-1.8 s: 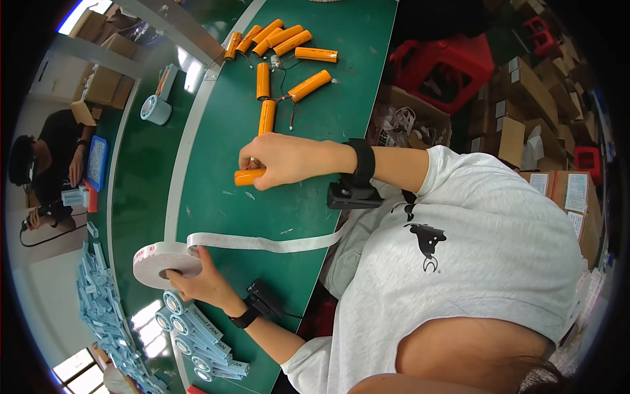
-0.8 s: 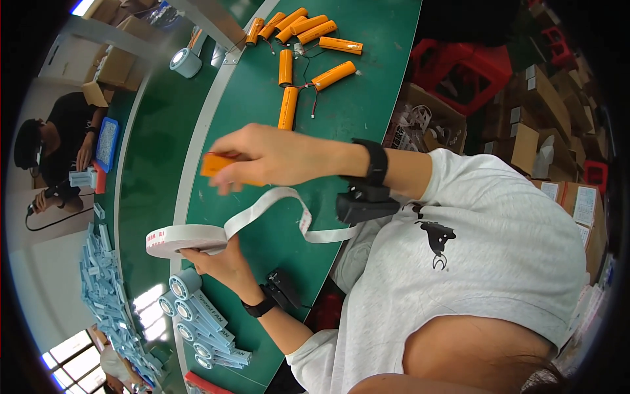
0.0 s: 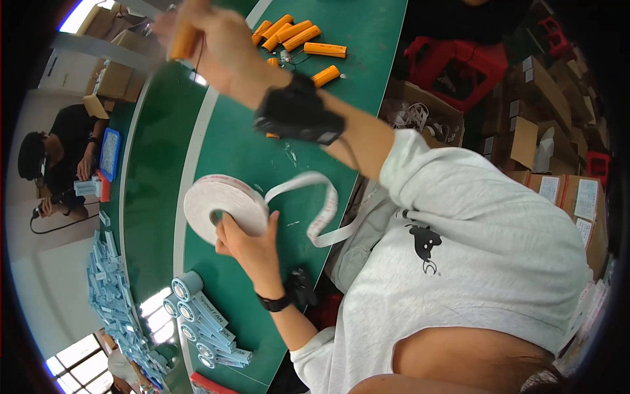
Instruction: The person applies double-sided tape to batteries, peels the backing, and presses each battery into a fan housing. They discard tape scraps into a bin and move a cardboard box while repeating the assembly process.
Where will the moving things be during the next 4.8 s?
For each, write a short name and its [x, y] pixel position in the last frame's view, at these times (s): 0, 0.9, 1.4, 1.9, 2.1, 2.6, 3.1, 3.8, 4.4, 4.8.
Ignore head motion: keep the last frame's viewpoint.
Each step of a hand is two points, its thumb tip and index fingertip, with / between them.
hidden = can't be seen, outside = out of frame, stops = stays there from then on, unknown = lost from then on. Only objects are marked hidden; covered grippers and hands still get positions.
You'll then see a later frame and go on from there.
white double-sided tape roll: [225, 210] [241, 184] [241, 184] [241, 184] [241, 184] [241, 184] [241, 184] [239, 191] [198, 224] [174, 253]
orange battery: [184, 39] [206, 215] [165, 352] [215, 314] [223, 308] [225, 306] [226, 253] [164, 143] stops
orange battery: [272, 135] [272, 135] [272, 135] [272, 135] [272, 135] [272, 135] [272, 135] [270, 119] [216, 151] [241, 216]
light blue fan housing: [196, 295] [196, 295] [239, 272] [222, 287] [223, 287] [230, 283] [210, 262] [160, 165] stops
left hand: [271, 214]/[230, 210] [231, 290]/[214, 280] [241, 276]/[235, 272] [235, 265]/[233, 268] [235, 265]/[233, 267] [225, 270]/[224, 270] [204, 275]/[183, 257] [254, 225]/[226, 202] [240, 225]/[198, 224] [213, 238]/[169, 254]
right hand: [190, 12]/[178, 7] [227, 221]/[152, 204] [233, 266]/[203, 271] [262, 261]/[249, 263] [253, 252]/[249, 250] [241, 265]/[234, 258] [221, 239]/[204, 239] [281, 127]/[269, 124] [219, 172]/[224, 160] [257, 242]/[251, 228]

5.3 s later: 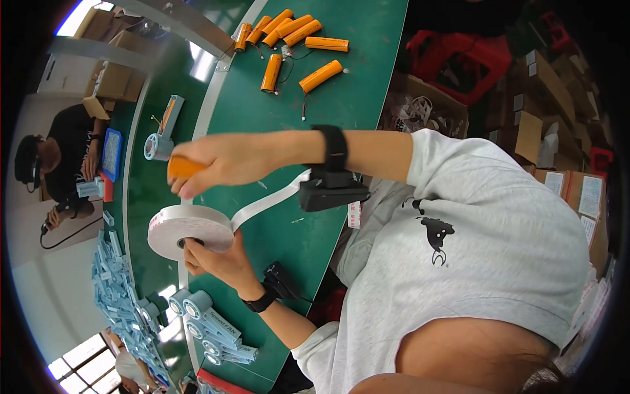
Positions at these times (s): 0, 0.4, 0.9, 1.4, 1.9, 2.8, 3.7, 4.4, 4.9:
white double-sided tape roll: [190, 233] [204, 229] [234, 194] [234, 197] [234, 197] [234, 197] [234, 197] [197, 193] [192, 205]
orange battery: [185, 168] [186, 185] [202, 53] [219, 156] [233, 280] hidden [162, 121] [186, 66] [186, 66]
orange battery: [271, 73] [271, 73] [271, 73] [271, 73] [271, 73] [271, 73] [249, 100] [266, 141] [207, 138]
light blue fan housing: [207, 313] [207, 313] [207, 313] [236, 288] [250, 271] [237, 276] [157, 140] [178, 88] [178, 88]
left hand: [236, 226]/[186, 233] [253, 222]/[211, 222] [274, 212]/[236, 189] [225, 285]/[206, 273] [257, 277]/[248, 265] [253, 265]/[230, 254] [159, 149]/[141, 148] [244, 198]/[198, 196] [239, 203]/[185, 210]
right hand: [183, 199]/[178, 182] [176, 209]/[182, 201] [187, 9]/[167, 13] [234, 160]/[210, 147] [254, 259]/[240, 254] [262, 241]/[256, 242] [253, 97]/[240, 98] [244, 184]/[262, 179] [204, 165]/[203, 149]

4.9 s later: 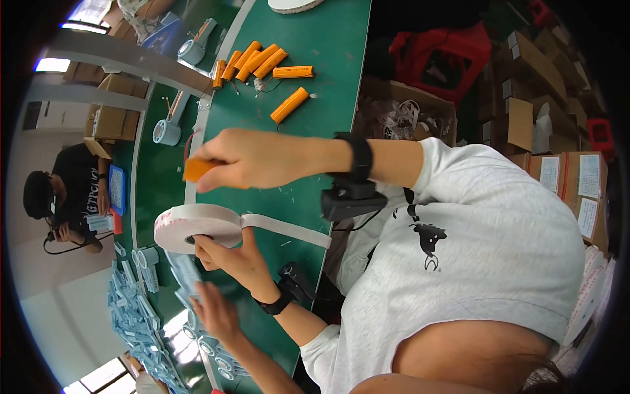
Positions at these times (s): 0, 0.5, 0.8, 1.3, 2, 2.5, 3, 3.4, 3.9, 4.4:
white double-sided tape roll: [198, 229] [210, 223] [232, 187] [243, 116] stops
orange battery: [202, 170] [203, 168] [231, 17] [211, 99] [210, 162] [257, 170] [272, 199] [284, 195] [284, 188] [164, 186]
light blue fan housing: [148, 264] [148, 264] [148, 264] [149, 240] [228, 233] [261, 209] [250, 207] [263, 205] [266, 199] [165, 200]
light blue fan housing: hidden hidden hidden [136, 239] [196, 241] [217, 241] stops
left hand: [242, 223]/[192, 233] [256, 221]/[212, 225] [274, 202]/[232, 190] [155, 255]/[128, 251] [253, 254]/[206, 259] [258, 216]/[227, 200] [269, 215]/[266, 201] [264, 207]/[259, 206] [257, 223]/[238, 191] [161, 217]/[144, 201]
right hand: [204, 192]/[202, 177] [187, 160]/[184, 163] outside [227, 99]/[205, 107] [227, 176]/[197, 158] [251, 176]/[229, 158] [272, 200]/[253, 191] [293, 190]/[288, 187] [292, 177]/[277, 184] [319, 79]/[314, 69]

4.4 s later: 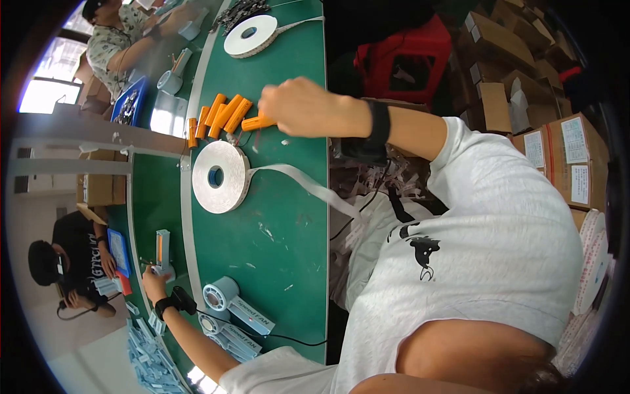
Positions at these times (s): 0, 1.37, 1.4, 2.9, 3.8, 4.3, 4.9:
white double-sided tape roll: [220, 176] [192, 288] [192, 288] [230, 207] stops
orange battery: [159, 249] [147, 216] [147, 216] [147, 216] hidden hidden hidden
orange battery: hidden [167, 257] [166, 255] [214, 296] [219, 294] [222, 294] [166, 251]
orange battery: [256, 123] [256, 123] [256, 123] [256, 123] [256, 123] [256, 123] [244, 115]
light blue fan housing: [163, 262] [146, 238] [146, 238] [146, 238] [146, 238] [146, 238] hidden
light blue fan housing: [231, 300] [231, 300] [231, 300] [229, 298] [232, 310] [203, 317] [168, 265]
left hand: [164, 277]/[145, 263] [236, 271]/[191, 279] [237, 269]/[193, 277] [252, 296]/[236, 289] [242, 294]/[234, 295] [229, 307]/[190, 296] [168, 274]/[146, 261]
right hand: [283, 119]/[276, 109] [167, 272]/[168, 265] [165, 270]/[166, 264] [227, 286]/[215, 291] [257, 280]/[257, 275] [241, 282]/[215, 298] [257, 118]/[248, 103]

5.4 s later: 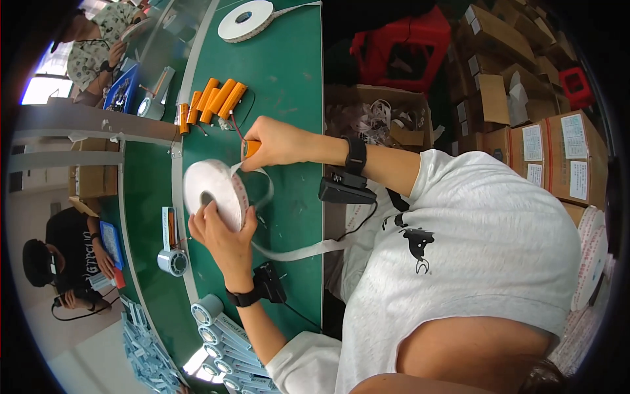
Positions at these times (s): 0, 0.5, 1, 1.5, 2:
white double-sided tape roll: [215, 196] [190, 275] [178, 322] [185, 313] [199, 285]
orange battery: [252, 149] [203, 209] [230, 261] [162, 288] [185, 237]
left hand: [250, 213]/[212, 198] [228, 258]/[189, 277] [205, 290]/[180, 320] [218, 282]/[183, 307] [240, 267]/[206, 278]
right hand: [245, 175]/[258, 167] [191, 216]/[199, 211] [240, 275]/[235, 266] [171, 305]/[174, 291] [161, 224]/[161, 231]

